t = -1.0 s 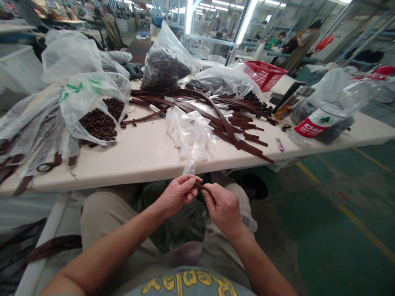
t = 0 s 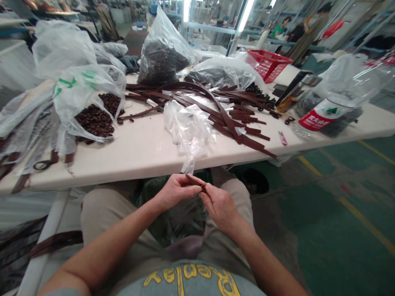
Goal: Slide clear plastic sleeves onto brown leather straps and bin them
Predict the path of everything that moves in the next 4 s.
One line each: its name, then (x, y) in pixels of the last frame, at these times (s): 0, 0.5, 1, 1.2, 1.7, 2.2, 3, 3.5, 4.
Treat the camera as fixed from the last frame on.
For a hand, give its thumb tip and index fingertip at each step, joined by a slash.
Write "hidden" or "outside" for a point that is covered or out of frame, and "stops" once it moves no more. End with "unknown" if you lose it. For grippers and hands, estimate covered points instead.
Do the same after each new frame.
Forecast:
brown leather strap: (199, 183) (198, 188) (194, 185) (196, 187) (194, 184) (187, 176) (190, 184) (200, 198) (184, 190)
clear plastic sleeve: hidden hidden hidden hidden hidden (202, 193) (193, 194) (196, 184) (201, 205)
left hand: (202, 190)/(204, 186) (199, 192)/(201, 185) (197, 188)/(198, 184) (198, 189)/(199, 184) (195, 186)/(197, 181) (188, 176)/(192, 172) (184, 171)/(188, 174) (190, 179)/(194, 174) (195, 202)/(194, 196)
right hand: (201, 193)/(200, 195) (203, 198)/(205, 206) (197, 198)/(197, 199) (202, 198)/(202, 205) (202, 200)/(205, 207) (204, 210)/(204, 209) (199, 215)/(204, 225) (199, 189)/(197, 199) (205, 208)/(207, 217)

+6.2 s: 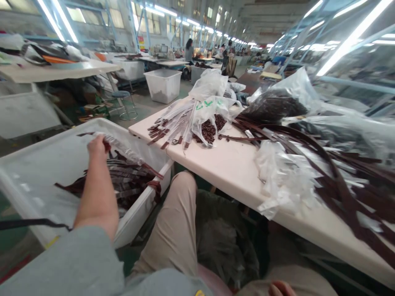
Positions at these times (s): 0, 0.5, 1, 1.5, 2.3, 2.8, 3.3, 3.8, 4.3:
brown leather strap: hidden hidden hidden hidden (375, 196) (360, 181) outside (394, 275) (368, 284)

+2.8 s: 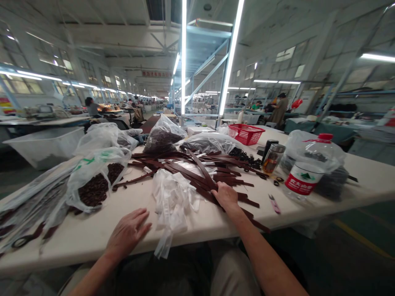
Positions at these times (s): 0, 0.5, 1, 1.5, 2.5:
brown leather strap: (205, 173) (209, 179) (208, 244) (208, 266) outside
left hand: (150, 225)/(149, 215) (146, 222)/(148, 218) (204, 211)/(202, 210) (190, 251)/(188, 245) (171, 277)/(171, 287)
right hand: (213, 190)/(216, 190) (211, 186)/(211, 191) outside outside outside

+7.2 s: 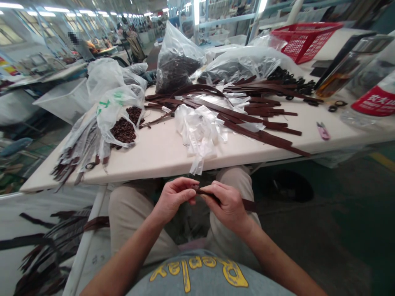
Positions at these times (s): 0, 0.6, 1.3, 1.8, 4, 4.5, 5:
brown leather strap: (213, 197) (209, 194) (201, 195) (204, 194) (207, 192) (218, 203) (232, 196)
left hand: (196, 193)/(196, 184) (198, 190)/(199, 187) (199, 195)/(200, 190) (199, 194)/(200, 188) (167, 151)/(181, 150) (210, 195)/(223, 189) (163, 149)/(154, 139)
right hand: (203, 195)/(202, 196) (206, 198)/(209, 198) (205, 201)/(210, 206) (210, 199)/(215, 208) unknown

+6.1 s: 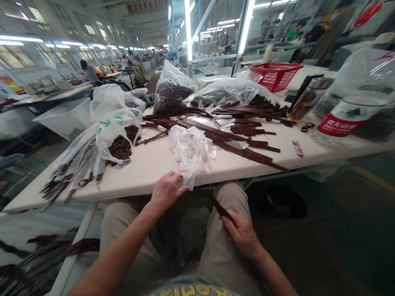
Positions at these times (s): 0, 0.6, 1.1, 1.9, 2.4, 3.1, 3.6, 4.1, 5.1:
brown leather strap: (223, 213) (222, 211) (222, 212) (210, 179) (209, 181) (210, 181) (216, 181) (226, 230) (226, 213)
clear plastic sleeve: (188, 178) (188, 181) (196, 180) (198, 183) (199, 187) (199, 187) (201, 181) (202, 181) (207, 180)
left hand: (185, 186)/(181, 180) (188, 181)/(183, 182) (204, 191)/(199, 194) (184, 176)/(181, 180) (196, 190)/(197, 185) (200, 204)/(192, 207) (206, 193)/(202, 196) (208, 184)/(207, 187) (213, 184)/(212, 189)
right hand: (223, 217)/(221, 222) (222, 217)/(220, 224) (223, 217)/(220, 224) (205, 176)/(200, 180) (205, 178)/(200, 181) (206, 179)/(200, 182) (213, 180)/(207, 181) (225, 231)/(232, 247) (224, 215)/(225, 227)

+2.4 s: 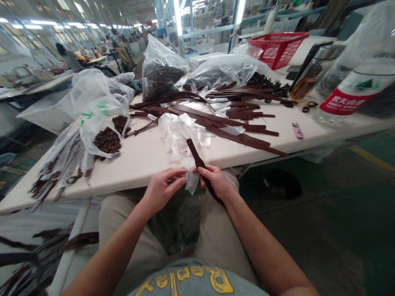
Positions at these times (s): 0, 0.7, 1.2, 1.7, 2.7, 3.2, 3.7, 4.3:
brown leather strap: (203, 171) (204, 171) (210, 170) (221, 218) (220, 203) (209, 191) (206, 181) (198, 189)
clear plastic sleeve: (192, 178) (193, 178) (194, 172) (196, 171) (200, 170) (188, 154) (197, 160) (193, 182)
left hand: (187, 182)/(190, 176) (191, 197)/(184, 200) (200, 184)/(196, 186) (202, 174)/(202, 177) (207, 174)/(207, 179) (201, 166)/(203, 171) (204, 169)/(208, 172) (183, 163)/(189, 163)
right hand: (199, 168)/(193, 171) (199, 169)/(194, 172) (206, 170)/(201, 171) (220, 220)/(227, 234) (219, 205)/(220, 216) (219, 204)/(215, 215) (212, 197)/(210, 208) (213, 215)/(211, 222)

